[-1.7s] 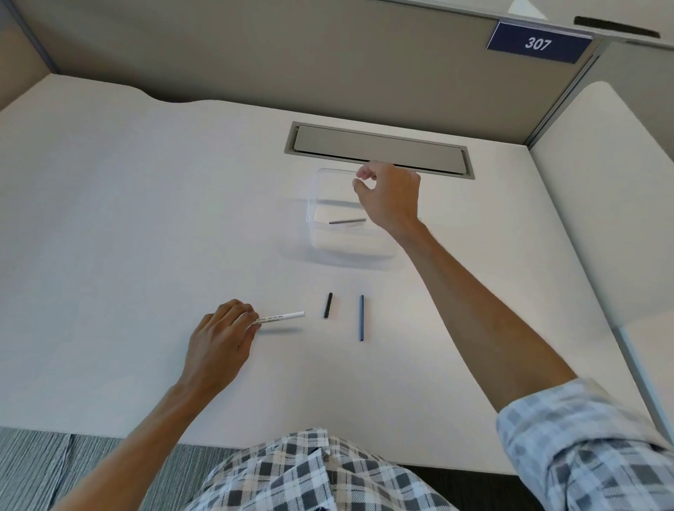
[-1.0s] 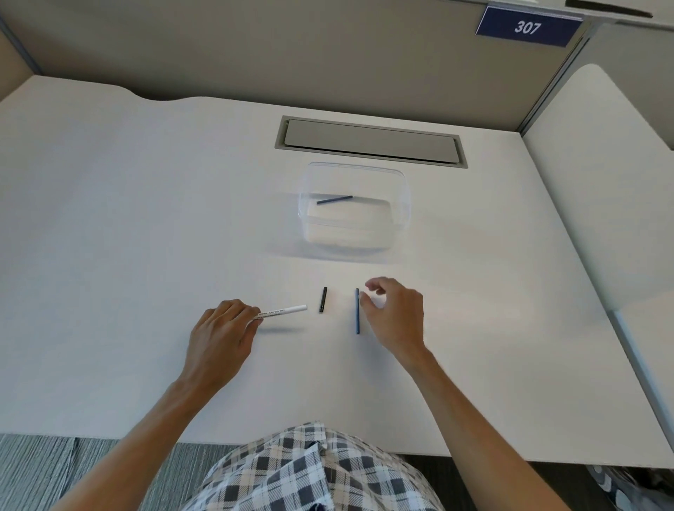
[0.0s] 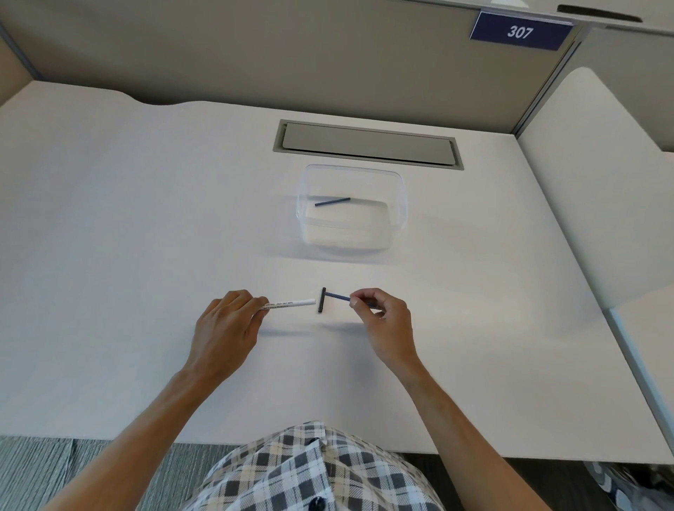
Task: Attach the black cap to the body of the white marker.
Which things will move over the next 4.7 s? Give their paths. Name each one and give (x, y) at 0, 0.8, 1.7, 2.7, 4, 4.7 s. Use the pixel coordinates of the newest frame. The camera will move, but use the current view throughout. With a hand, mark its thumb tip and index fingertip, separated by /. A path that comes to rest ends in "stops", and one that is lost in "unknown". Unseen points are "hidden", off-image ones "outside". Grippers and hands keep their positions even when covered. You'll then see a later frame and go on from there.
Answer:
white marker: (276, 306) (282, 305) (294, 305) (293, 301) (287, 303) (287, 294)
black cap: (321, 300) (321, 300) (321, 300) (321, 300) (322, 302) (344, 277)
left hand: (261, 311)/(263, 309) (267, 310)/(268, 308) (279, 314)/(281, 309) (281, 313)/(282, 307) (274, 309)/(278, 301) (276, 302)/(282, 295)
right hand: (354, 300)/(350, 302) (345, 303)/(340, 305) (350, 292)/(347, 286) (340, 293)/(329, 284) (325, 302)/(326, 307) (354, 284)/(351, 279)

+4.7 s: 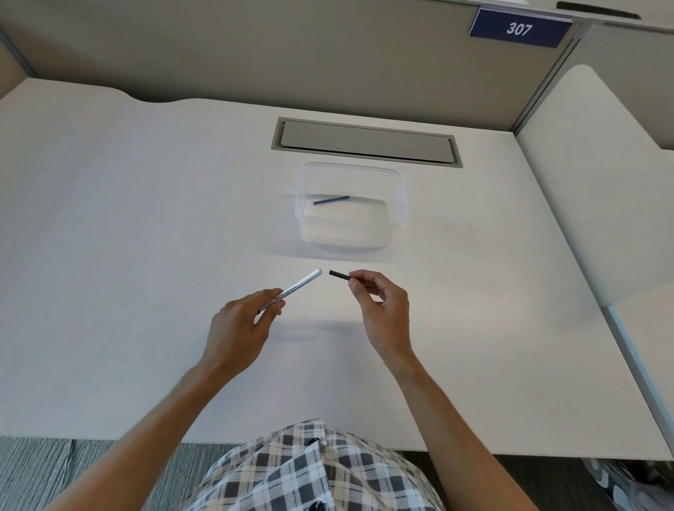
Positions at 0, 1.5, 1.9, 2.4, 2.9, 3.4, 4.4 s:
white marker: (286, 293) (291, 299) (293, 300) (294, 300) (299, 302) (304, 303) (307, 299)
black cap: (343, 276) (342, 285) (345, 286) (345, 289) (341, 295) (348, 301) (351, 297)
left hand: (275, 301)/(281, 294) (276, 305)/(283, 298) (277, 307)/(285, 300) (278, 307)/(285, 300) (284, 307)/(288, 302) (287, 306)/(291, 302) (289, 303)/(293, 298)
right hand: (354, 283)/(351, 278) (356, 290)/(349, 284) (358, 289)/(352, 285) (355, 290)/(349, 286) (345, 290)/(344, 296) (354, 276)/(345, 310) (356, 280)/(349, 306)

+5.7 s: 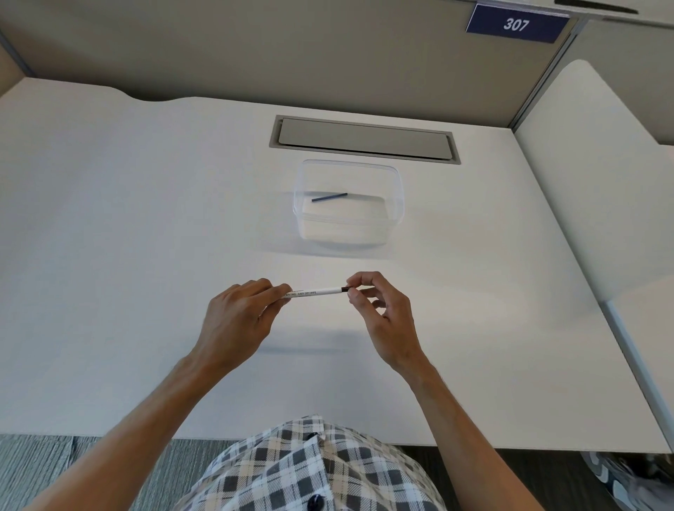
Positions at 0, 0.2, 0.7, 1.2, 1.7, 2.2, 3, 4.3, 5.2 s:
right hand: (350, 291)/(347, 289) (352, 291)/(347, 293) (357, 277)/(348, 302) (350, 288)/(345, 294) (357, 277)/(342, 306) (356, 289)/(351, 297) (356, 274)/(345, 312) (356, 277)/(353, 304) (355, 272)/(350, 303)

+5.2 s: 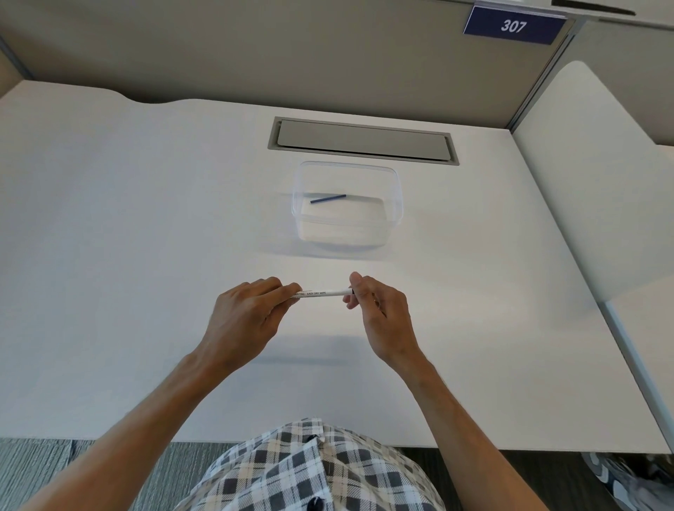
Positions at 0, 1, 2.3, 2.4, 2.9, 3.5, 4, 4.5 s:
right hand: (354, 274)/(349, 305) (351, 277)/(355, 325) (357, 281)/(363, 314) (355, 281)/(363, 313) (351, 276)/(359, 310) (357, 281)/(353, 295) (355, 275)/(360, 306) (355, 282)/(358, 298)

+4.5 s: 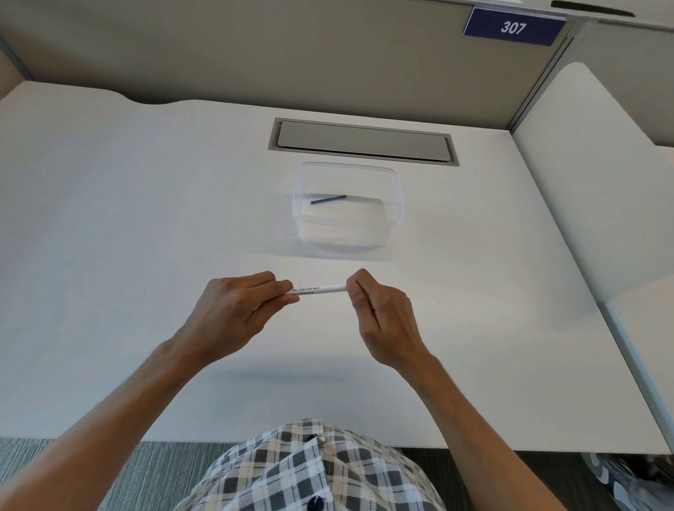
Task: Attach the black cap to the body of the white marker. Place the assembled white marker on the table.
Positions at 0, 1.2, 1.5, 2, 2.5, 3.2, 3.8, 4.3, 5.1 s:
white marker: (307, 291) (302, 287) (300, 281) (302, 284) (306, 277) (310, 278) (315, 284) (325, 276) (356, 285)
black cap: hidden hidden hidden hidden hidden hidden hidden (366, 245) (381, 248)
left hand: (290, 294)/(289, 295) (282, 293)/(278, 288) (281, 287)/(279, 286) (283, 288)/(281, 286) (289, 284)/(286, 283) (292, 284)/(287, 283) (292, 289)/(287, 286) (310, 289)/(320, 284) (334, 318)/(321, 302)
right hand: (355, 282)/(358, 298) (341, 272)/(357, 300) (340, 268)/(352, 297) (343, 271)/(354, 297) (349, 258)/(358, 286) (352, 259)/(366, 289) (353, 261)/(364, 293) (355, 249)/(343, 254) (376, 238)/(375, 270)

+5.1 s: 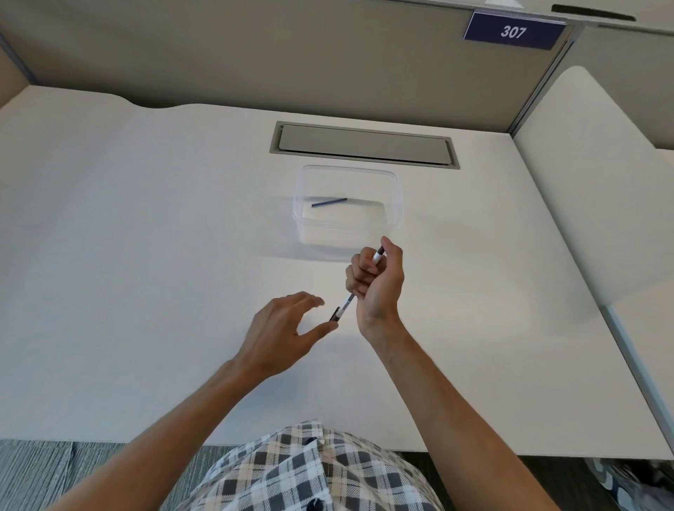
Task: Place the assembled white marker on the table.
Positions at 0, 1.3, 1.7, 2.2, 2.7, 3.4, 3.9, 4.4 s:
white marker: (356, 288) (354, 285) (356, 285) (380, 291) (372, 282) (345, 315) (342, 316) (337, 315)
black cap: (381, 251) hidden (370, 258) (411, 259) (408, 294) (371, 334) (349, 358) (341, 358)
left hand: (334, 321)/(322, 305) (292, 316)/(275, 284) stops
right hand: (376, 241)/(375, 274) (360, 262)/(360, 281) (357, 266)/(364, 283) (403, 259)/(381, 265) (382, 282)/(380, 286) (345, 323)/(354, 329) (338, 309)/(350, 320) (333, 307)/(347, 319)

